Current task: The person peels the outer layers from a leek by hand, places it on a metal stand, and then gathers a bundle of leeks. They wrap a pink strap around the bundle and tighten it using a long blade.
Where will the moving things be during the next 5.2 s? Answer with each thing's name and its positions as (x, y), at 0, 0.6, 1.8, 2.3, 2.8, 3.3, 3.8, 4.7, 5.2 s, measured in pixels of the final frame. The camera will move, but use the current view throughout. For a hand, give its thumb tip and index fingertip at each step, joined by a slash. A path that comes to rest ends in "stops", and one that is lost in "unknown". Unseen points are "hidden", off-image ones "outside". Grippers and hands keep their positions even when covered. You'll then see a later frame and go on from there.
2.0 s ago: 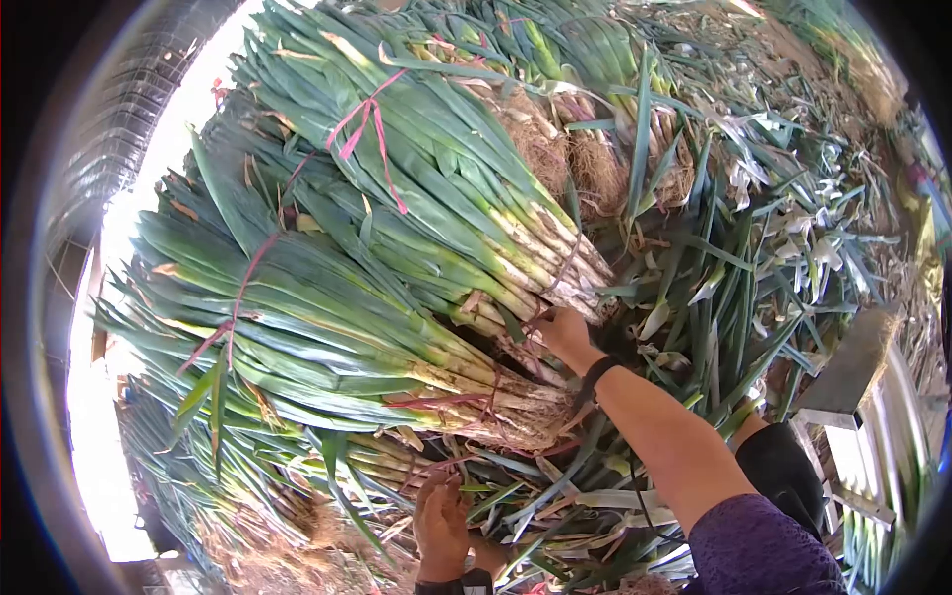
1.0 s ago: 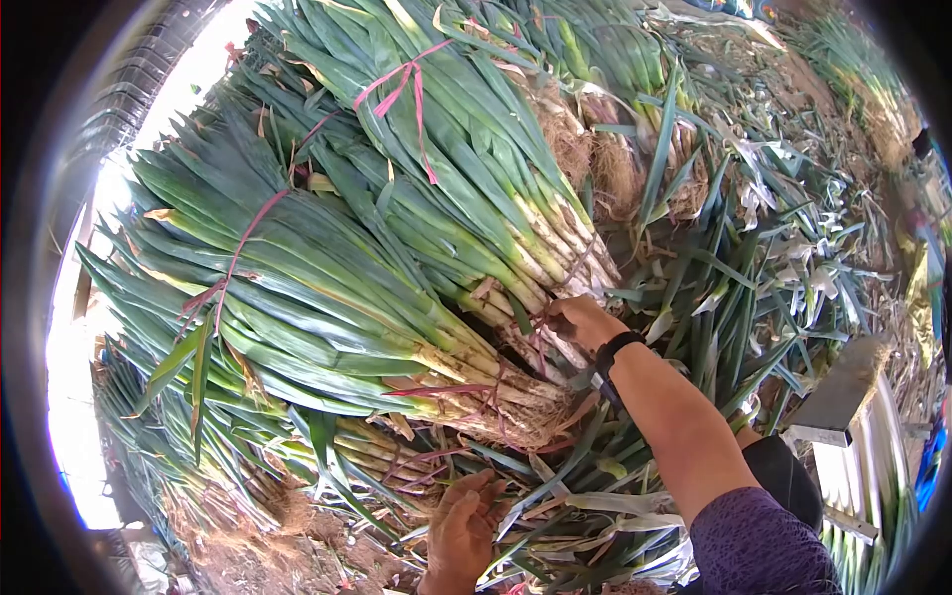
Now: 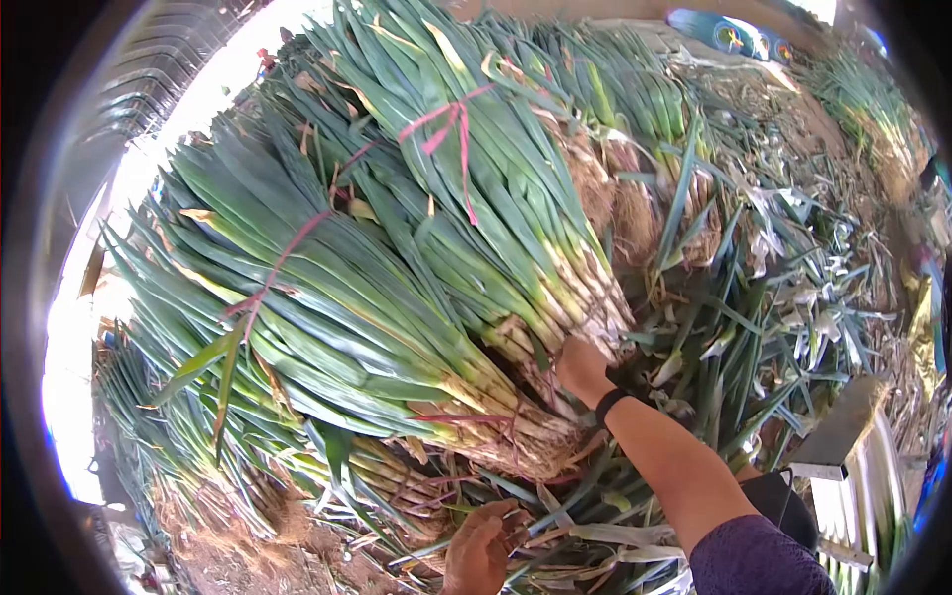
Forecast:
pink strap: (546, 372) (548, 377) (561, 369) (592, 315) (597, 356) (568, 335) (557, 335) (564, 336) (565, 339)
left hand: (492, 520)/(503, 507) (481, 534)/(495, 519) (503, 529)/(514, 514) (502, 528)/(514, 514) (500, 530)/(512, 516) (511, 531)/(524, 517) (512, 530)/(523, 516) (494, 531)/(507, 515) (485, 546)/(500, 531)
right hand: (565, 355)/(568, 353) (564, 367)/(567, 369) (577, 360)/(579, 372) (608, 307)/(602, 311) (586, 357)/(574, 361) (586, 322)/(585, 314) (558, 356)/(567, 354) (571, 356)/(575, 361) (567, 358)/(572, 359)

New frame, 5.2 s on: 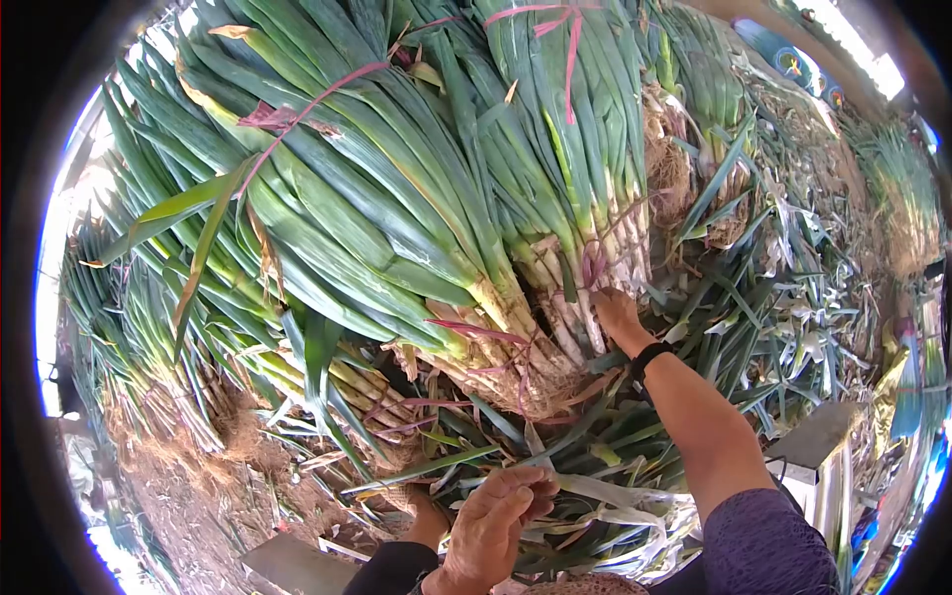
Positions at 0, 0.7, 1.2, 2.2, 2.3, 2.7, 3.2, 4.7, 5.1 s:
pink strap: (592, 275) (592, 286) (584, 295) hidden hidden hidden hidden (604, 347) (598, 349)
left hand: (522, 491)/(537, 473) (523, 481)/(537, 465) (529, 492)/(550, 477) (580, 573)/(598, 551) (576, 567)/(593, 544) (578, 530)/(597, 518) (573, 588)/(568, 578) (592, 339)/(592, 317) (592, 337)/(590, 319)
right hand: (591, 295)/(592, 297) (600, 314)/(600, 314) (592, 308)/(590, 305) (619, 372)/(626, 355) (601, 357)/(610, 342) (584, 320)/(586, 305) (564, 328)/(578, 324) (604, 309)/(608, 316) (609, 324)/(606, 327)

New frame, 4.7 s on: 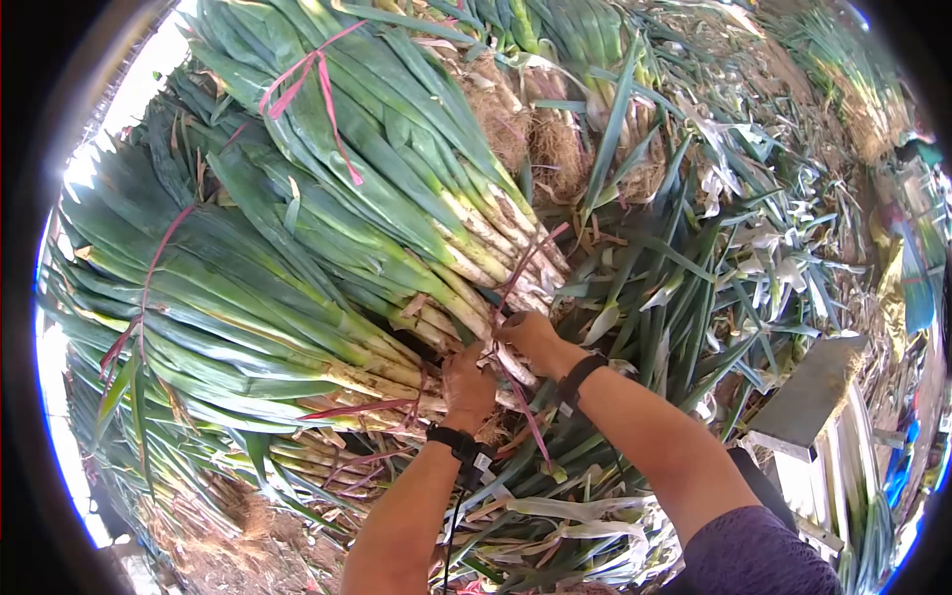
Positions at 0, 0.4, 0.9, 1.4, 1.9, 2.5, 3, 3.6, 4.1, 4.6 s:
pink strap: (506, 372) (501, 374) (505, 371) (496, 430) hidden hidden hidden hidden hidden hidden
left hand: (488, 369)/(483, 345) (487, 367)/(482, 346) (488, 368)/(487, 350) (452, 486)/(441, 503) unknown
right hand: (494, 332)/(503, 336) (507, 344)/(510, 346) (505, 338)/(503, 326) (701, 498)/(691, 445) outside outside (656, 569)/(650, 564) (644, 405)/(664, 378) (820, 537)/(837, 516) (656, 504)/(631, 504)

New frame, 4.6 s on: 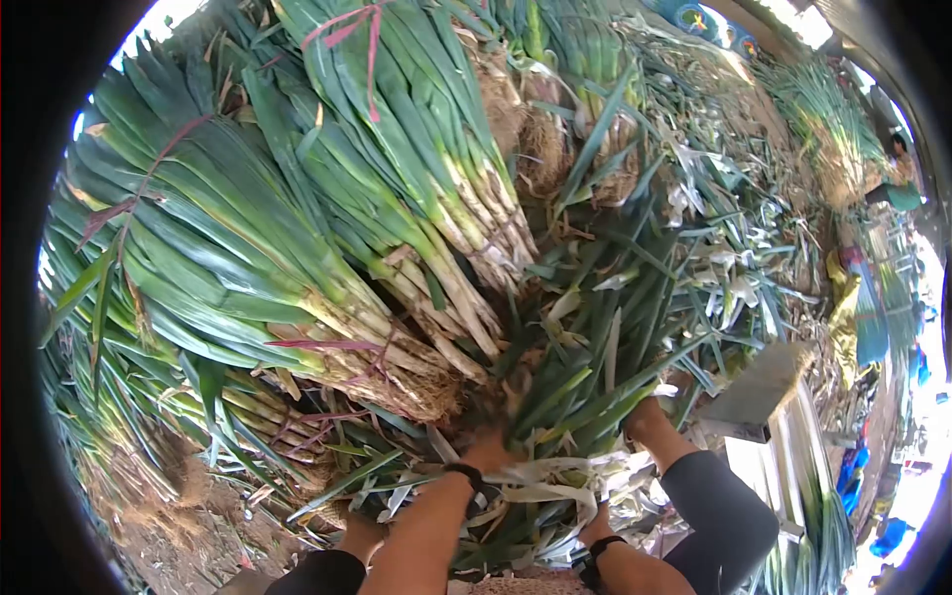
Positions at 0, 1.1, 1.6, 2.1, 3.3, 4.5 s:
long knife with orange handle: (680, 559) (680, 559) (680, 559) (680, 559) (684, 559) outside

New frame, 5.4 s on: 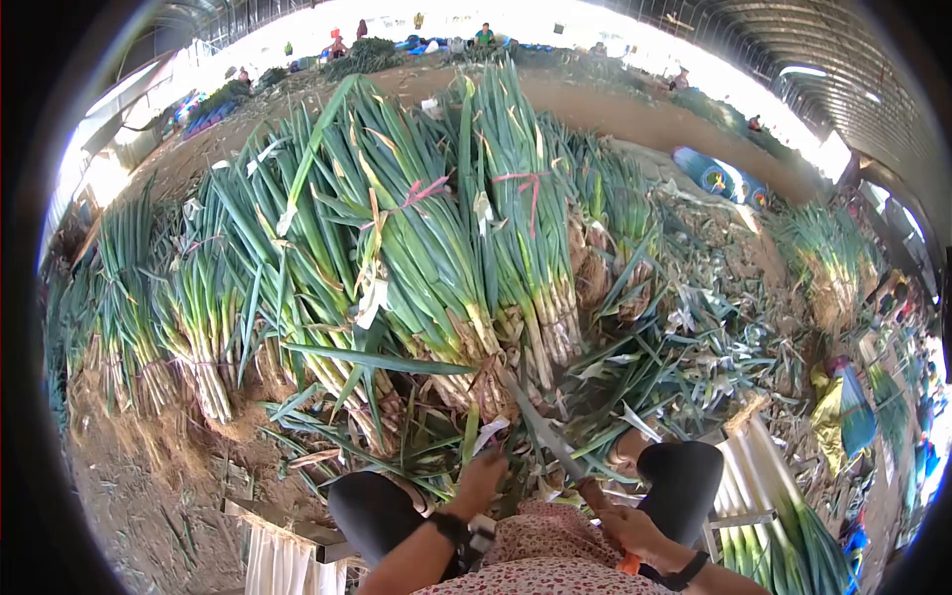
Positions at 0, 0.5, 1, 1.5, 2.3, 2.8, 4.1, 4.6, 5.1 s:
pink strap: (473, 372) (477, 362) (482, 367) (483, 366) (481, 343) (310, 196) hidden hidden hidden
pink strap: (421, 193) (421, 193) (421, 193) (421, 193) (421, 193) (421, 193) (411, 221) (181, 238) (279, 375)
long knife with orange handle: (573, 473) (588, 459) (588, 458) (567, 453) (577, 422) (568, 391) (526, 228) (521, 474) (480, 481)
left hand: (502, 458)/(502, 455) (485, 374)/(475, 358) (502, 366)/(497, 371) (501, 363)/(498, 372) (492, 368)/(487, 366) (297, 200)/(304, 200) (377, 239)/(380, 239) (111, 331)/(118, 327) (298, 400)/(303, 403)
right hand: (606, 516)/(603, 519) (604, 469)/(604, 472) (599, 464)/(599, 467) (571, 464)/(570, 454) (590, 444)/(589, 433) (601, 447)/(591, 433) (546, 272)/(535, 276) (529, 489)/(522, 480) (474, 481)/(474, 479)

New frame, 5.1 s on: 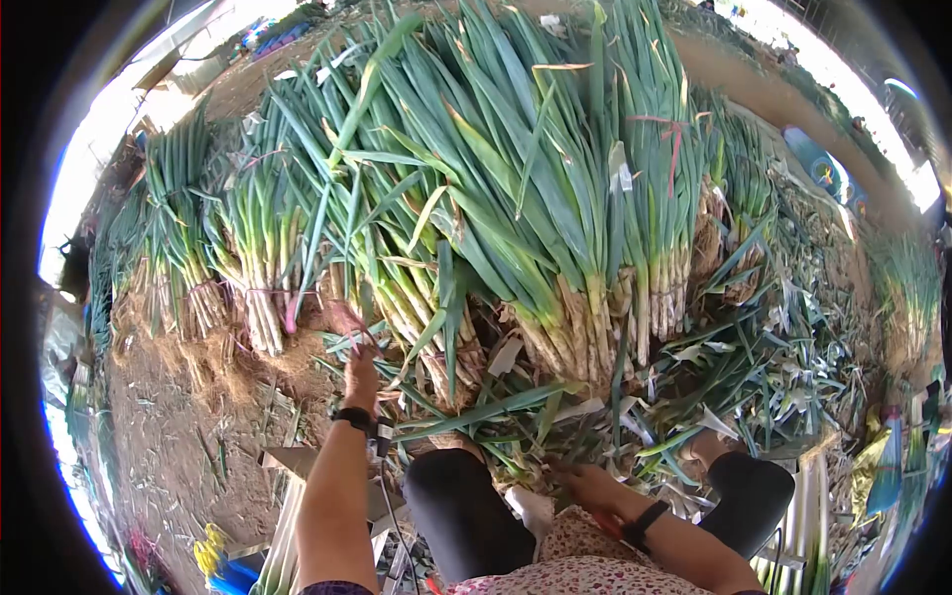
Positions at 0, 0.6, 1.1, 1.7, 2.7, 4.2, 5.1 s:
pink strap: (342, 320) (417, 332) (368, 307) (439, 381) (467, 366) (489, 363) (518, 367)
long knife with orange handle: (562, 473) (537, 460) (563, 476) (604, 414) (555, 418) stops
left hand: (362, 348)/(368, 350) (407, 365)/(403, 349) (357, 328)/(351, 311) (464, 369)/(474, 362) (487, 393)/(491, 388) (478, 314)/(486, 309) (488, 329)/(493, 335)
right hand: (560, 479)/(557, 471) (534, 460)/(534, 459) (558, 473)/(554, 472) (597, 466)/(595, 467) (505, 322)/(503, 327) (529, 311)/(531, 303) (564, 421)/(571, 413)

